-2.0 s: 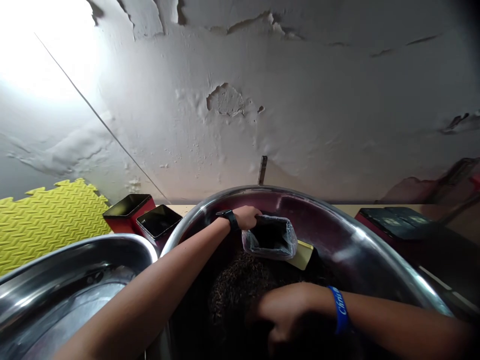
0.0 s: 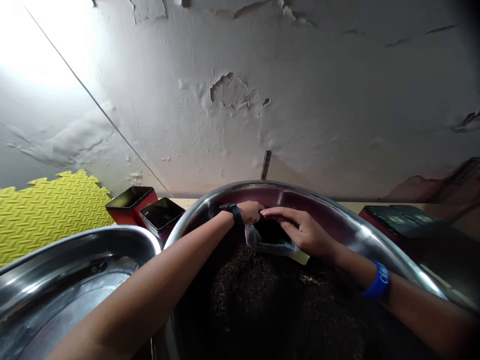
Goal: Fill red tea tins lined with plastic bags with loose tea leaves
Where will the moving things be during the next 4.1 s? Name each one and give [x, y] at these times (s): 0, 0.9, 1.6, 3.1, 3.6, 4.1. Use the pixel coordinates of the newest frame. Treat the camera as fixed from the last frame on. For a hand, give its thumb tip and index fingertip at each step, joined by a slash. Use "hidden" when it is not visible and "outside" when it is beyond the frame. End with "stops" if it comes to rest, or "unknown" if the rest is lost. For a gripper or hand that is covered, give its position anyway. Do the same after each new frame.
right hand: [279, 222]/[264, 215] [282, 355]/[260, 347] [265, 254]/[253, 252] [266, 247]/[256, 245] [292, 348]/[264, 331] [273, 241]/[262, 239]

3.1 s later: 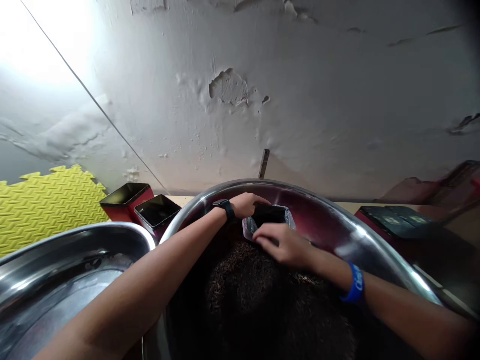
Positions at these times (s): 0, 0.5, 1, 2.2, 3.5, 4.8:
right hand: [261, 246]/[251, 244] [285, 346]/[257, 329] [268, 240]/[257, 238] [273, 337]/[253, 334] [280, 229]/[271, 231] [296, 325]/[286, 311]

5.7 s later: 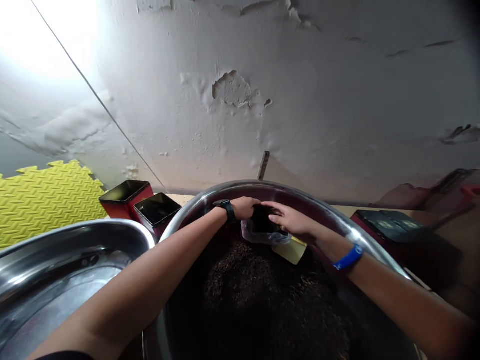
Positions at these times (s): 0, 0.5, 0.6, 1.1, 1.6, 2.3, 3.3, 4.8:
right hand: [271, 216]/[262, 205] [272, 231]/[256, 224] [276, 229]/[267, 230] outside/[244, 312] [270, 295]/[249, 296] unknown

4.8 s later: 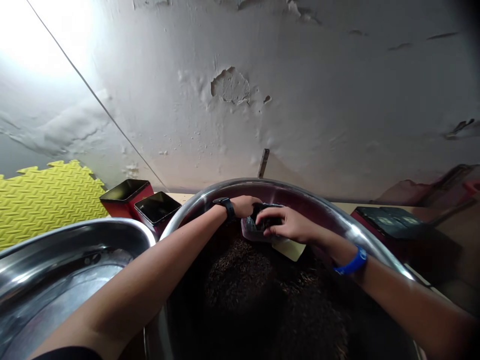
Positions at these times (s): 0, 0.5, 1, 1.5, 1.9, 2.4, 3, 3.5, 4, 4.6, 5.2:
right hand: [265, 234]/[255, 227] [276, 228]/[261, 228] [270, 245]/[260, 253] [308, 354]/[265, 324] [278, 317]/[256, 313] [280, 262]/[263, 256] [274, 224]/[264, 225] [267, 228]/[256, 228] outside/[251, 339] [267, 282]/[251, 267] [280, 223]/[263, 223]

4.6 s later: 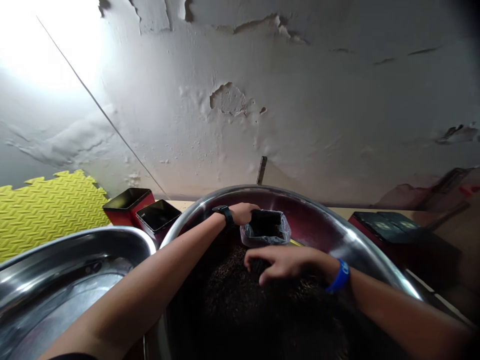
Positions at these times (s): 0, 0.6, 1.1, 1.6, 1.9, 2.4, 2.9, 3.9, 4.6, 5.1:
right hand: [265, 288]/[250, 274] [278, 230]/[261, 229] [274, 231]/[260, 230] outside [270, 329]/[255, 338] [273, 227]/[258, 222] [273, 232]/[259, 230] outside/[246, 355] [272, 223]/[261, 222] [276, 228]/[260, 226]

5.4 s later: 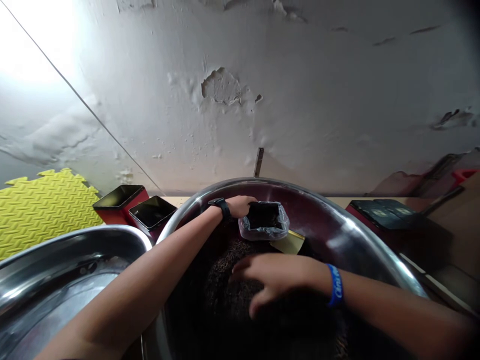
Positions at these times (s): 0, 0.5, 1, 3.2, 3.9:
right hand: [261, 307]/[241, 286] [279, 347]/[264, 345] [264, 225]/[254, 217] [271, 344]/[252, 335] [276, 208]/[262, 206]

